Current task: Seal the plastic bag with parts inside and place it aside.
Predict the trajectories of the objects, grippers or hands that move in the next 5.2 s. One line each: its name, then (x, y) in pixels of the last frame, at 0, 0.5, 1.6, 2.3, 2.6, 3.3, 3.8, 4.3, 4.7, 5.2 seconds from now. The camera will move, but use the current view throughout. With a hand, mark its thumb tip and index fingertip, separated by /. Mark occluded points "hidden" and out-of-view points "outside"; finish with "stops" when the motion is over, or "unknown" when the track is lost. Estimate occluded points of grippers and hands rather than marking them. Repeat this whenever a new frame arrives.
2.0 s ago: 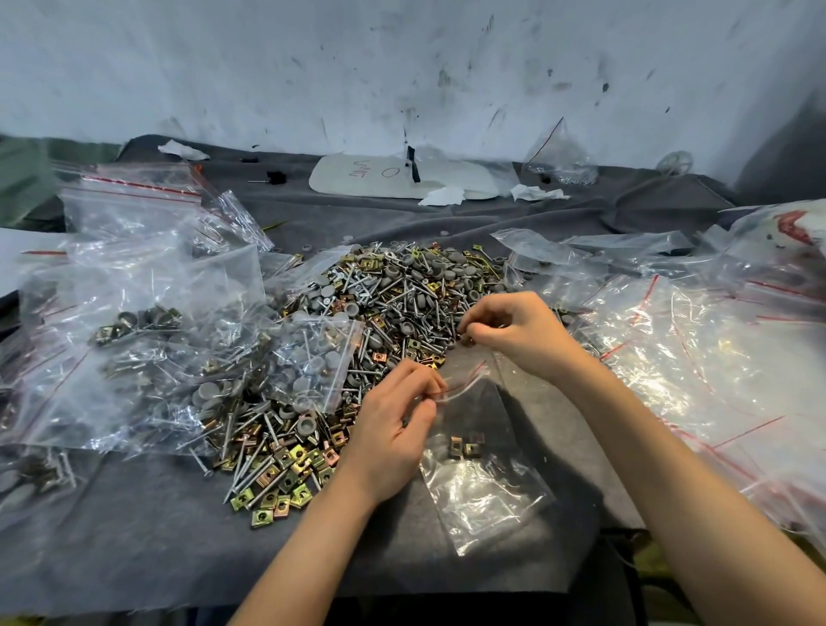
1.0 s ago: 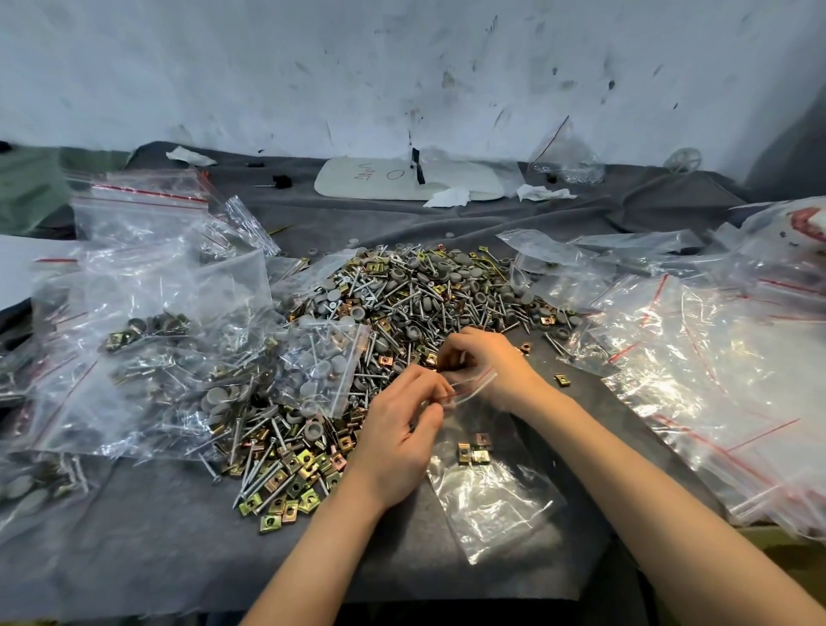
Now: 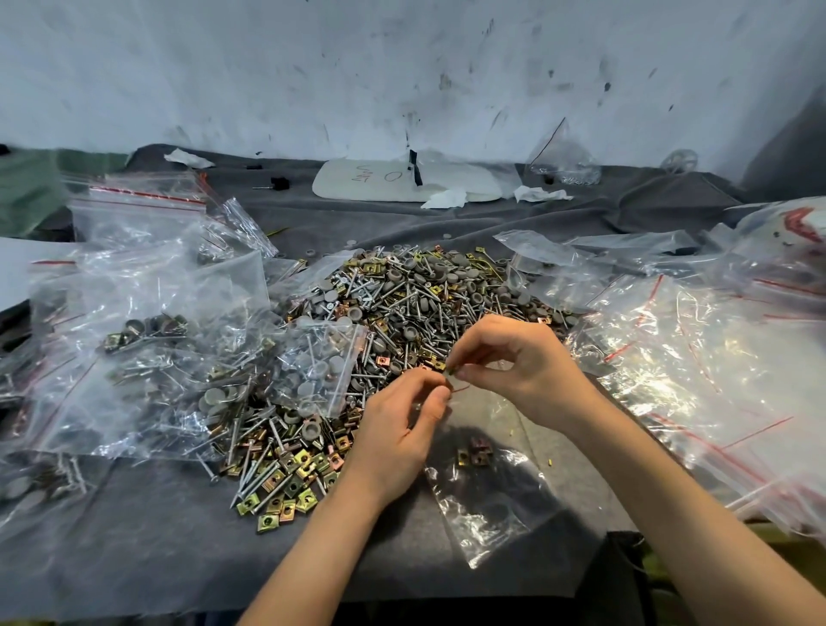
clear zip bag with nuts, screws and caps: (488, 470) (484, 463) (482, 461) (480, 462) (481, 462) (482, 463) (488, 457) (486, 443) stops
left hand: (447, 385)/(451, 392) (448, 397)/(452, 403) (444, 399)/(448, 401) (443, 397)/(448, 400) (442, 395)/(449, 398) (444, 397)/(450, 401) (464, 423)/(467, 402) (454, 413)/(460, 395) (453, 410)/(458, 393) (443, 406)/(452, 388)
right hand: (457, 373)/(449, 362) (455, 365)/(441, 360) (453, 340)/(450, 339) (455, 334)/(458, 332) (457, 347)/(454, 344) (472, 357)/(467, 349) (481, 313)/(485, 309) (455, 322)/(452, 320) (445, 341)/(446, 335) (450, 350)/(451, 335)

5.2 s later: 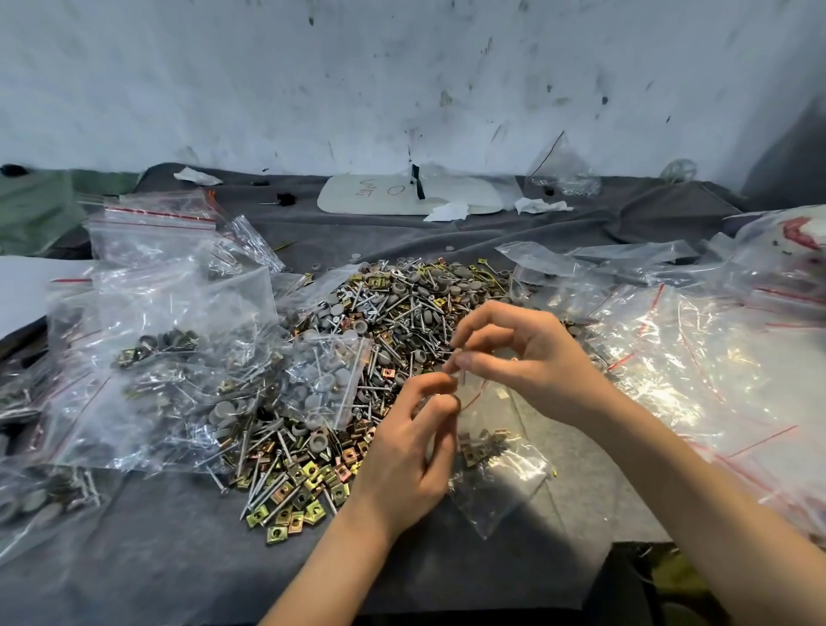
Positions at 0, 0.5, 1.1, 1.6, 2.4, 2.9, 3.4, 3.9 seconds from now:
clear zip bag with nuts, screws and caps: (493, 454) (492, 451) (491, 450) (491, 449) (493, 452) (488, 437) (469, 444) (467, 441)
left hand: (448, 418)/(457, 400) (451, 415)/(459, 403) (448, 413)/(456, 401) (451, 415)/(456, 399) (459, 428)/(467, 405) (451, 409)/(457, 393) (426, 412)/(434, 402) (423, 406)/(430, 400)
right hand: (454, 362)/(455, 347) (453, 361)/(453, 355) (480, 329)/(477, 317) (461, 330)/(452, 319) (392, 335)/(385, 324) (438, 357)/(442, 349) (402, 366)/(403, 364) (418, 324)/(422, 322)

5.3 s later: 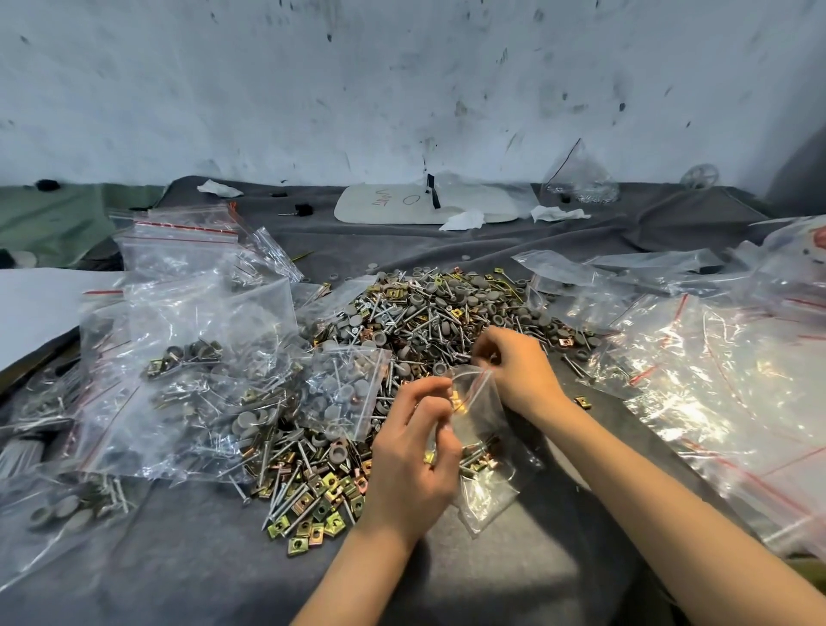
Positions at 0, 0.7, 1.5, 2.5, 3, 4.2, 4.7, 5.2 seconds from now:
left hand: (446, 419)/(454, 411) (444, 410)/(454, 401) (445, 409)/(453, 396) (448, 409)/(458, 395) (449, 412)/(457, 402) (448, 412)/(460, 403) (443, 407)/(452, 398) (434, 404)/(443, 396)
right hand: (476, 358)/(472, 355) (500, 328)/(488, 322) (454, 344)/(457, 330) (447, 343)/(450, 338) (451, 381)/(439, 359) (415, 362)/(401, 349) (430, 337)/(422, 330) (447, 333)/(446, 329)

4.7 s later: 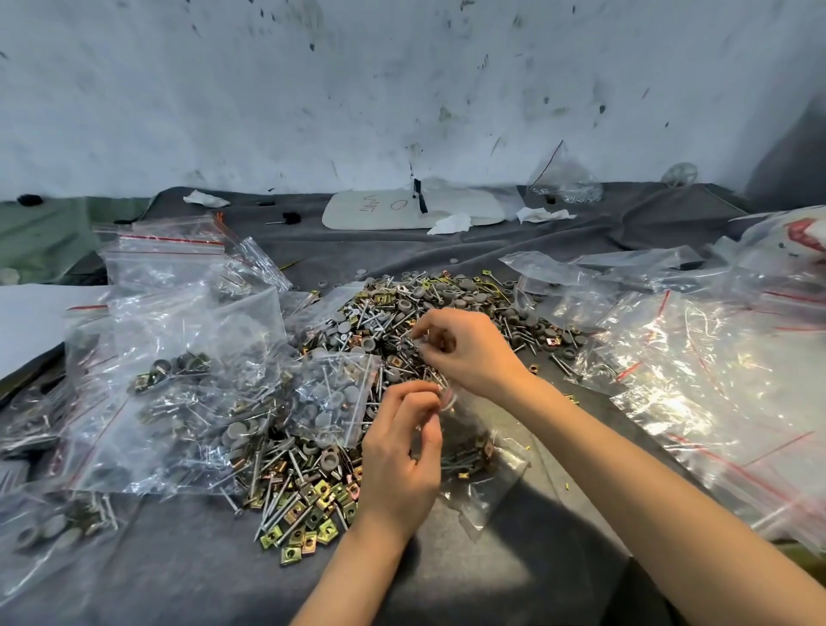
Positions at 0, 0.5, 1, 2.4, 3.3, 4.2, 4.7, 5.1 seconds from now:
clear zip bag with nuts, screws and caps: (475, 452) (473, 447) (471, 442) (470, 443) (470, 444) (482, 445) (498, 419) (501, 429)
left hand: (432, 411)/(441, 402) (423, 408)/(432, 400) (421, 410)/(428, 395) (424, 410)/(433, 397) (428, 410)/(437, 398) (423, 416)/(445, 405) (466, 380)/(406, 272) (483, 383)/(431, 279)
right hand: (418, 341)/(411, 335) (435, 337)/(435, 333) (418, 345)/(423, 336) (449, 353)/(430, 335) (432, 339)/(435, 328) (493, 379)/(496, 366) (541, 363)/(545, 318) (514, 386)/(522, 380)

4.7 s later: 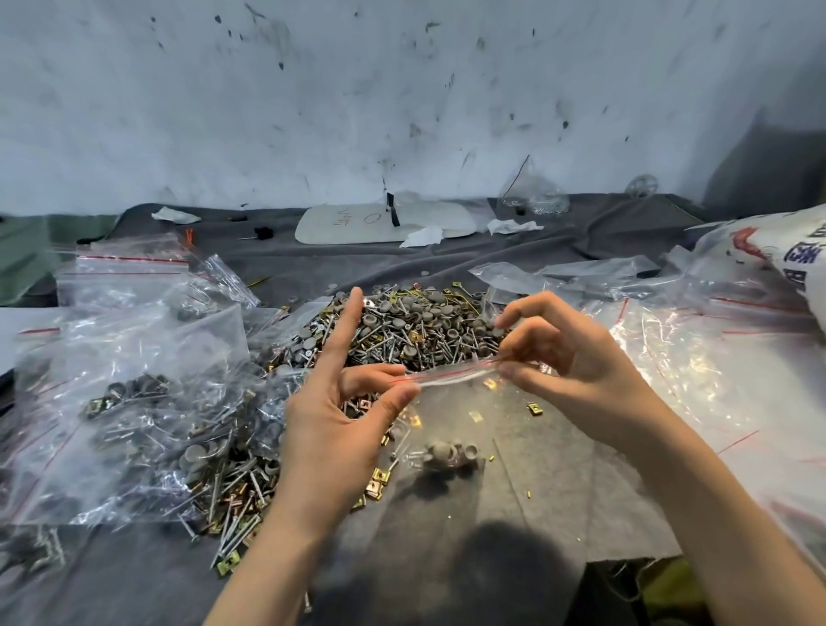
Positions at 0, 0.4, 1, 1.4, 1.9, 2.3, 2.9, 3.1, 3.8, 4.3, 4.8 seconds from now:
clear zip bag with nuts, screws and caps: (449, 432) (452, 442) (452, 447) (450, 452) (446, 458) (447, 456) (444, 455) (446, 457) (449, 455) (447, 451) (455, 454)
left hand: (418, 394)/(355, 290) (433, 397)/(379, 297) (446, 404)/(399, 306) (446, 405)/(420, 308) (449, 409)/(458, 403) (452, 404)/(457, 402) (441, 407)/(440, 398) (450, 415)/(445, 396) (433, 413)/(434, 410) (421, 414)/(440, 392) (418, 413)/(440, 420)
right hand: (492, 375)/(493, 331) (467, 398)/(474, 392) (446, 404)/(448, 395) (441, 406)/(446, 400) (447, 413)/(448, 399) (454, 412)/(455, 399) (464, 418)/(463, 406) (458, 418)/(462, 406) (467, 409)/(470, 395) (479, 399)/(468, 403) (483, 400)/(475, 403)

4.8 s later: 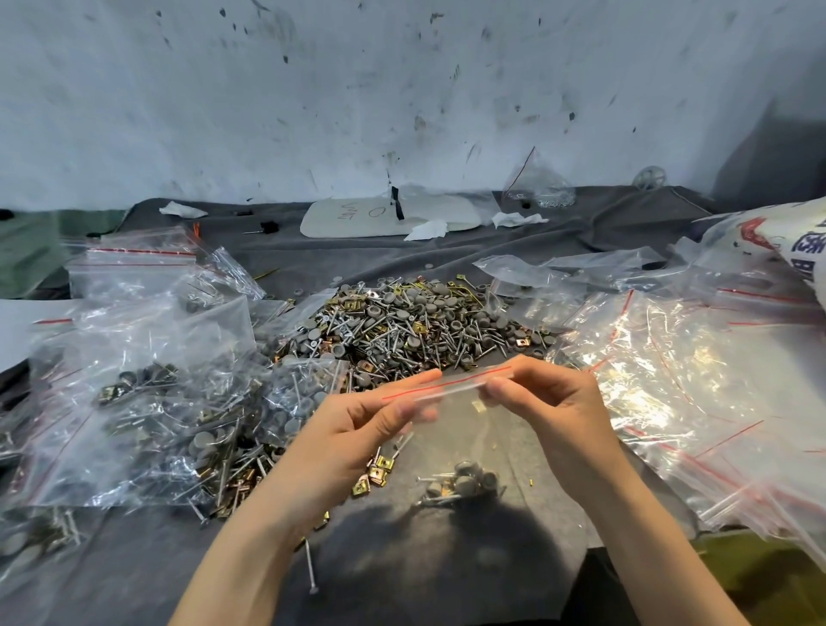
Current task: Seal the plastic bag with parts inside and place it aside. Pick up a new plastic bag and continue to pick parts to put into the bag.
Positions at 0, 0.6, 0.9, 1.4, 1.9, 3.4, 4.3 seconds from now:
clear zip bag with nuts, screws and caps: (458, 441) (348, 288) (195, 200) (224, 290) stops
clear zip bag with red strip: hidden hidden (537, 315) (499, 294) (481, 384) (460, 412) (444, 405)
left hand: (420, 399)/(443, 406) (299, 222)/(319, 230) (140, 144)/(111, 116) (461, 348)/(445, 297) (428, 363)/(424, 335) (420, 397)/(428, 413) (398, 380)/(411, 379)
right hand: (485, 386)/(477, 389) (509, 308)/(511, 318) (504, 329)/(522, 319) (531, 307)/(523, 292) (496, 355)/(485, 347) (472, 332)/(462, 320) (493, 371)/(484, 365)

